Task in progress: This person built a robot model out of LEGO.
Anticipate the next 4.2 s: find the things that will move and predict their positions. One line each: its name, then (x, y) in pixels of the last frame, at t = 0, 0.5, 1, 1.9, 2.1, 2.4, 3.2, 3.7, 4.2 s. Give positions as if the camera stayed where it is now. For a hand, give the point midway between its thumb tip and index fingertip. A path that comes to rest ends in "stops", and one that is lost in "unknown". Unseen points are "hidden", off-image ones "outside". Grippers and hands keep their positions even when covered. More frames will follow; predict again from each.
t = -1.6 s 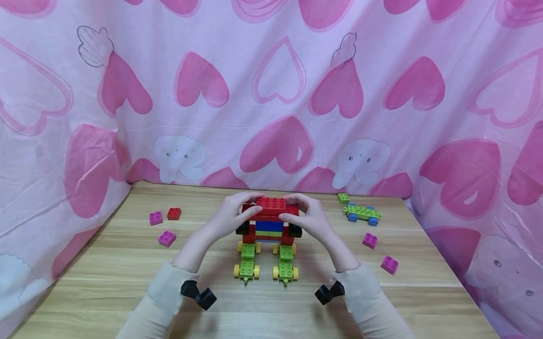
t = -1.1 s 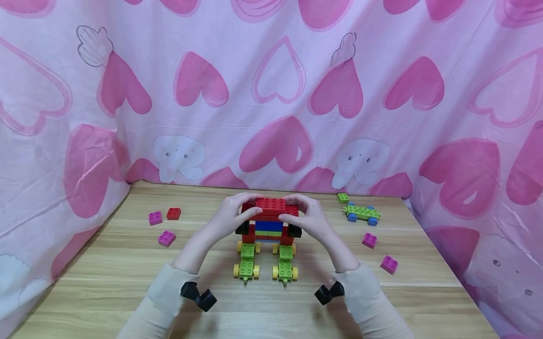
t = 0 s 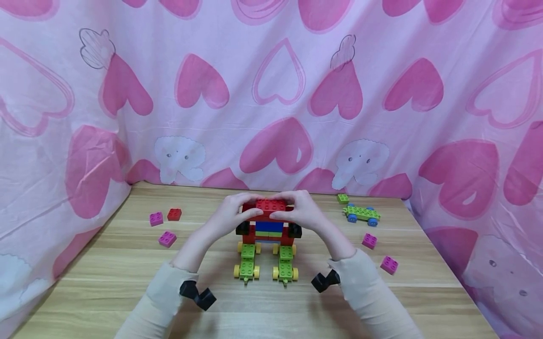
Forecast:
left hand: (265, 206) (265, 207) (265, 207) (264, 207) (264, 207) (264, 207) (253, 203) (218, 203) (183, 214)

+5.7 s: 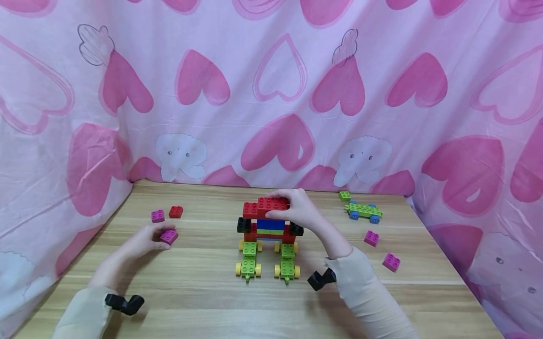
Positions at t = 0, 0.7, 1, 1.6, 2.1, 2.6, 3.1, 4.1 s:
magenta square brick: (169, 236) (171, 235) (182, 229) (206, 212) (227, 200) (238, 203) stops
left hand: (172, 238) (174, 237) (184, 229) (209, 212) (230, 200) (242, 204) (245, 206) (249, 208)

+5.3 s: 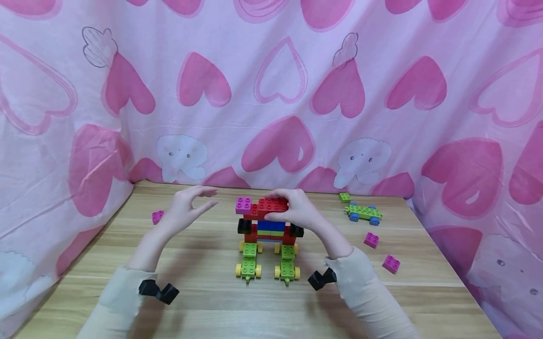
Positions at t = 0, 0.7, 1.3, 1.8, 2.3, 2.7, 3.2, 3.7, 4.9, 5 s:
magenta square brick: (158, 217) (158, 217) (158, 217) (158, 217) (159, 216) (159, 216) (171, 202) (203, 193) (233, 200) (233, 200)
left hand: (216, 198) (161, 196) (158, 208) (160, 213) (158, 216) (158, 216) (171, 201) (204, 193) (236, 201) (237, 200)
right hand: (264, 207) (250, 199) (246, 205) stops

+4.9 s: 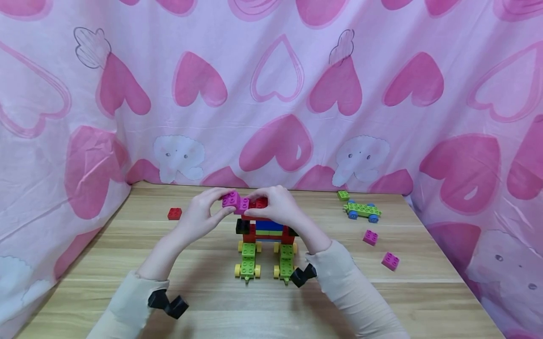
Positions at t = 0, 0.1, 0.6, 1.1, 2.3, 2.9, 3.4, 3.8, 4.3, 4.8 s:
left hand: (234, 201) (234, 201) (236, 201) (236, 201) (238, 203) (238, 202) (238, 202) (243, 201) (258, 196) (283, 199)
right hand: (245, 207) (245, 207) (245, 207) (245, 207) (245, 207) (245, 207) (245, 207) (246, 201) (274, 185) (324, 188)

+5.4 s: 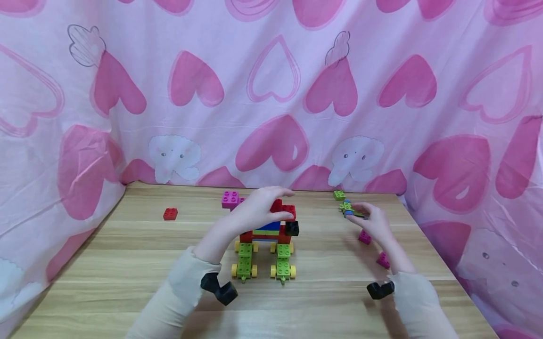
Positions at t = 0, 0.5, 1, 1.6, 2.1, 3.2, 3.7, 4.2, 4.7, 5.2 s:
magenta square brick: (365, 237) (365, 237) (367, 235) (355, 225) (333, 207) (297, 204) stops
right hand: (353, 211) (362, 230) (364, 237) (353, 226) (331, 208) (293, 207) stops

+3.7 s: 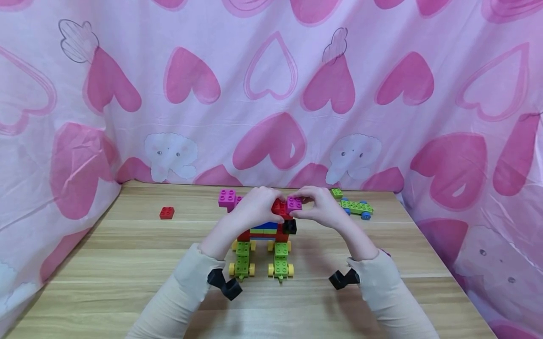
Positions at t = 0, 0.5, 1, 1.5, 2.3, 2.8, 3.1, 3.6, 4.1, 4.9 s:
magenta square brick: (386, 255) (386, 255) (386, 255) (386, 255) (386, 255) (386, 255) (386, 255) (386, 255) (382, 255) (369, 237)
right hand: (290, 207) (289, 208) (289, 208) (290, 208) (307, 207) (347, 217) (368, 230) (382, 252) (382, 259) (369, 240)

